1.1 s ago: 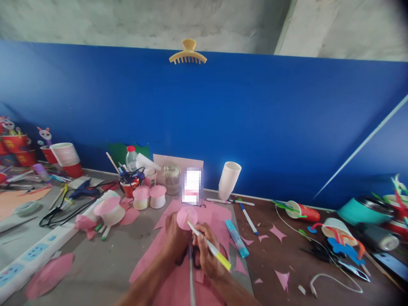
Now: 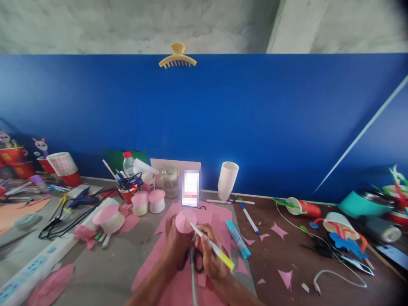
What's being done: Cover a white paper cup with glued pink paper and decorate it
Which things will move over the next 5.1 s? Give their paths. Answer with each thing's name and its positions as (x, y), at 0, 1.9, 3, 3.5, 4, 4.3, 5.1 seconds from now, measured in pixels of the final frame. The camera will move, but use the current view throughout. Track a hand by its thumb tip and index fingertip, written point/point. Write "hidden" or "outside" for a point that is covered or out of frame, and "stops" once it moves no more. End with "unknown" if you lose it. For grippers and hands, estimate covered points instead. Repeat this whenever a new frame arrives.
white and yellow marker: (212, 246) (210, 248) (210, 250) (209, 250) stops
right hand: (202, 235)/(195, 232) (200, 236)/(195, 236) (200, 235)/(195, 234) (199, 237)/(194, 236) (196, 241)/(192, 238) stops

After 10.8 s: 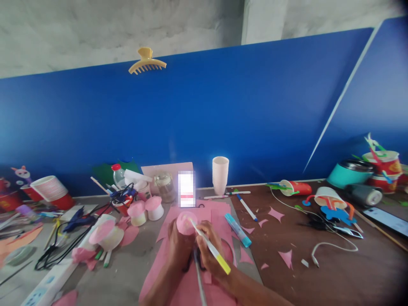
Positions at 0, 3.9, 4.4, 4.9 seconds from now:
white paper cup with pink top: (186, 224) (144, 226) stops
left hand: (191, 230)/(186, 220) (178, 231)/(184, 231) (180, 232)/(186, 231) (174, 231)/(180, 229)

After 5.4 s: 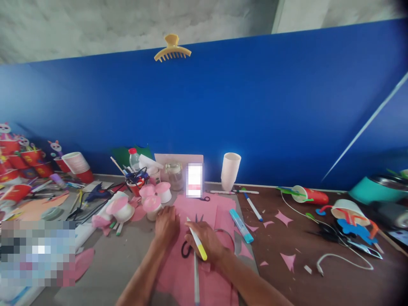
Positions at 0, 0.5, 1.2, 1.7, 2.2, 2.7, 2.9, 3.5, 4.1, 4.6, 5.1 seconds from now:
white and yellow marker: (197, 240) (199, 243) (212, 247) (226, 258) (242, 255) (239, 256) (249, 257) (215, 299) (223, 292) (227, 290) (229, 294)
black-handled scissors: (194, 242) (202, 252) (217, 255) (233, 266) (248, 270) (258, 273) (263, 266) stops
long white stick: (196, 275) (209, 285) (228, 294) outside outside outside (265, 294) stops
thin metal ring: (224, 241) (224, 241) hidden hidden hidden hidden hidden (203, 265) (209, 258) (213, 258) (215, 259)
light blue glue tube: (241, 226) (241, 226) (241, 226) (241, 226) (245, 224) (247, 222) (247, 219) (255, 215) stops
left hand: (175, 215)/(176, 213) (176, 215)/(176, 214) (174, 212)/(177, 212) (177, 215)/(184, 211) (177, 215)/(183, 215) (183, 220)/(188, 215) (186, 221)/(189, 220) (190, 226)/(194, 218) stops
right hand: (187, 235)/(182, 227) (188, 239)/(183, 233) (201, 249)/(195, 237) (217, 260)/(212, 246) (235, 252)/(227, 241) (237, 247)/(226, 245) (246, 246)/(236, 247) (205, 295)/(194, 282) (217, 282)/(203, 271) (221, 284)/(208, 272) (219, 282)/(212, 279)

